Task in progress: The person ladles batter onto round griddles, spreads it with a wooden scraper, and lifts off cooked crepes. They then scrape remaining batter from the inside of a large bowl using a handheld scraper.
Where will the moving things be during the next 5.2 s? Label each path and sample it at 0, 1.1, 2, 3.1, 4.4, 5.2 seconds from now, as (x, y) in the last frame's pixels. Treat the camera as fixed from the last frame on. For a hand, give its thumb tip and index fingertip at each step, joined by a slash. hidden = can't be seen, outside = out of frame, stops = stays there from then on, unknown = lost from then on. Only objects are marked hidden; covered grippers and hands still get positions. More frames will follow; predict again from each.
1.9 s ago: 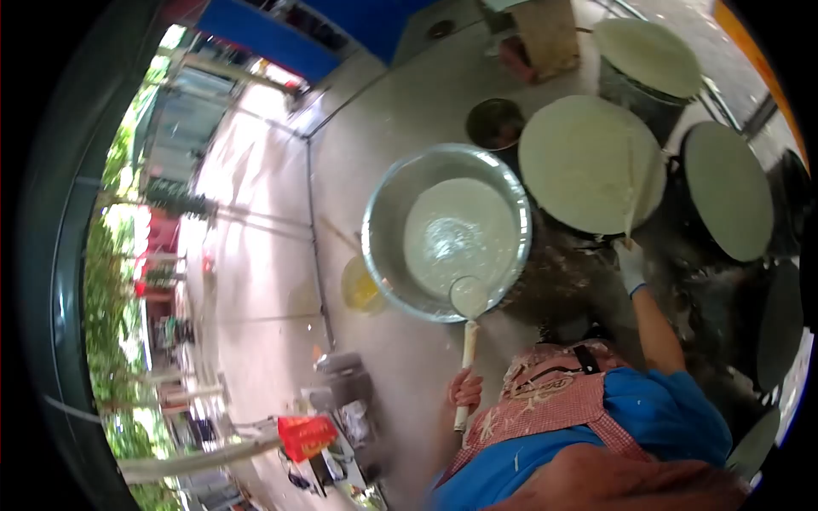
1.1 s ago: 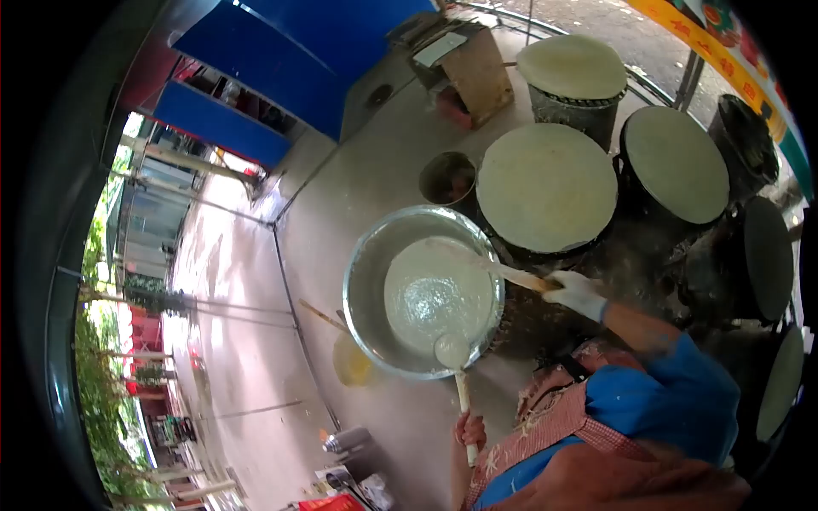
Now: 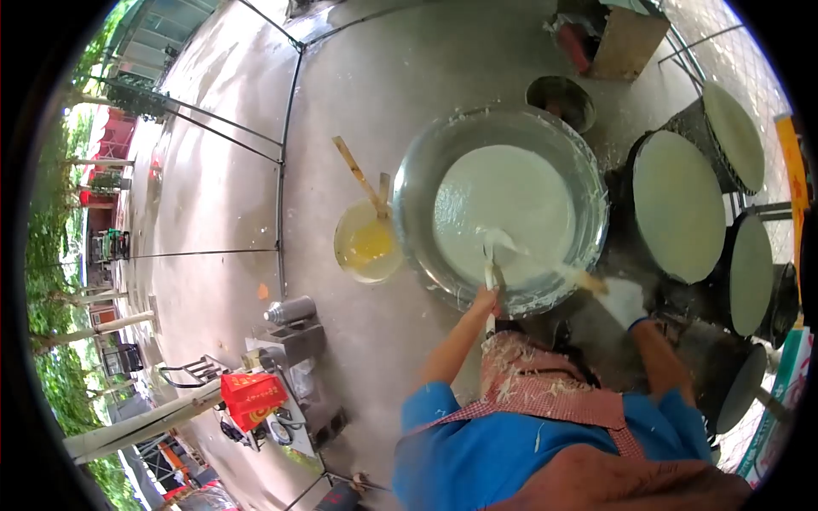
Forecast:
metal ladle with wooden handle: (491, 272) (519, 347) (702, 373) (713, 465) (691, 464) (500, 305)
long wooden spatula: (556, 268) (582, 311) (671, 401) (677, 481) outside (607, 302)
left hand: (499, 287)/(496, 286) (494, 348)/(478, 373) (681, 382)/(680, 385) (713, 457)/(713, 457) (681, 459)/(678, 461) (485, 331)/(485, 306)
right hand: (595, 298)/(605, 293) (629, 362)/(634, 350) (649, 449)/(646, 444) (637, 501)/(646, 501) (601, 508)/(599, 506) (593, 369)/(602, 360)

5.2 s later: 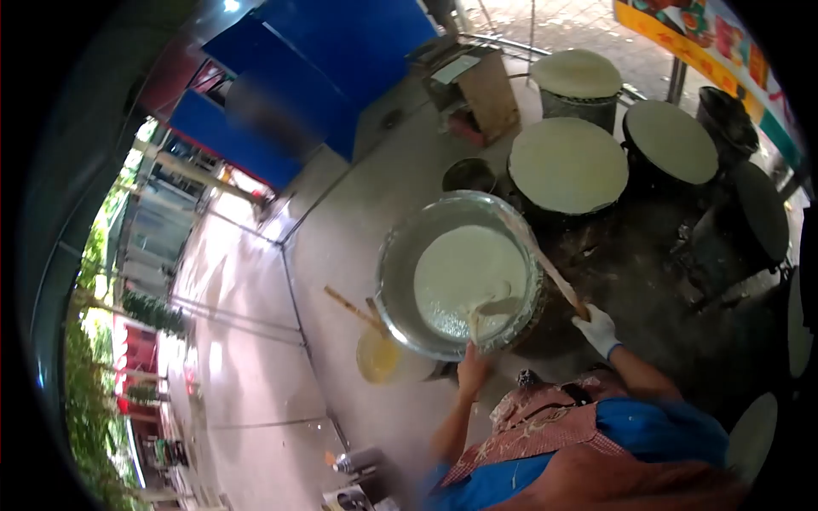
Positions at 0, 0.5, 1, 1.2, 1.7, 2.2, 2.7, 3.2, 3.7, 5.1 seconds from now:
metal ladle with wooden handle: (476, 327) (458, 327) (446, 339) (446, 339) (446, 339) (446, 339) (450, 327) (456, 360) (434, 369) (418, 360)
long wooden spatula: (547, 266) (487, 203) (495, 200) stops
yellow plastic scraper: (382, 359) (382, 359) (382, 359) (390, 357) (383, 350) (399, 327) (498, 233) (428, 234) (446, 307) (472, 228)
left hand: (482, 356)/(470, 338) (458, 360)/(457, 343) (374, 360)/(371, 352) (372, 359)/(371, 350) (371, 359)/(366, 346) (386, 351)/(377, 328) (442, 359)/(438, 358) (441, 389)/(437, 382) (432, 388)/(428, 383) (438, 376)/(436, 373)
right hand: (577, 317)/(584, 307) (525, 235)/(532, 221) (522, 256)/(517, 235) (489, 284)/(480, 265) (426, 316)/(418, 302) (414, 318)/(418, 316) (503, 238)/(508, 235) (433, 228)/(435, 227) (441, 290)/(438, 293) (477, 224)/(476, 222)

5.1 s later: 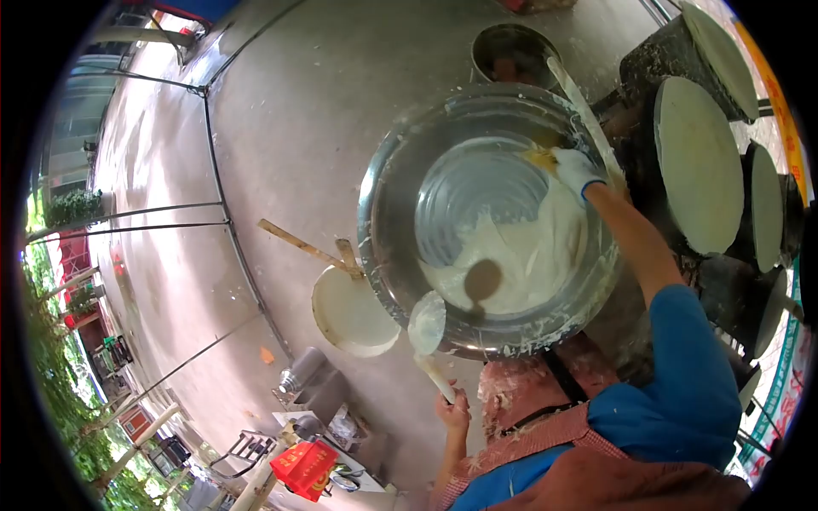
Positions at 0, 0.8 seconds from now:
metal ladle with wooden handle: (427, 358) (403, 380)
yellow plastic scraper: (541, 157) (506, 310)
left hand: (460, 392)/(453, 383) (441, 414)/(436, 403)
right hand: (559, 162)/(554, 155) (515, 322)/(512, 314)

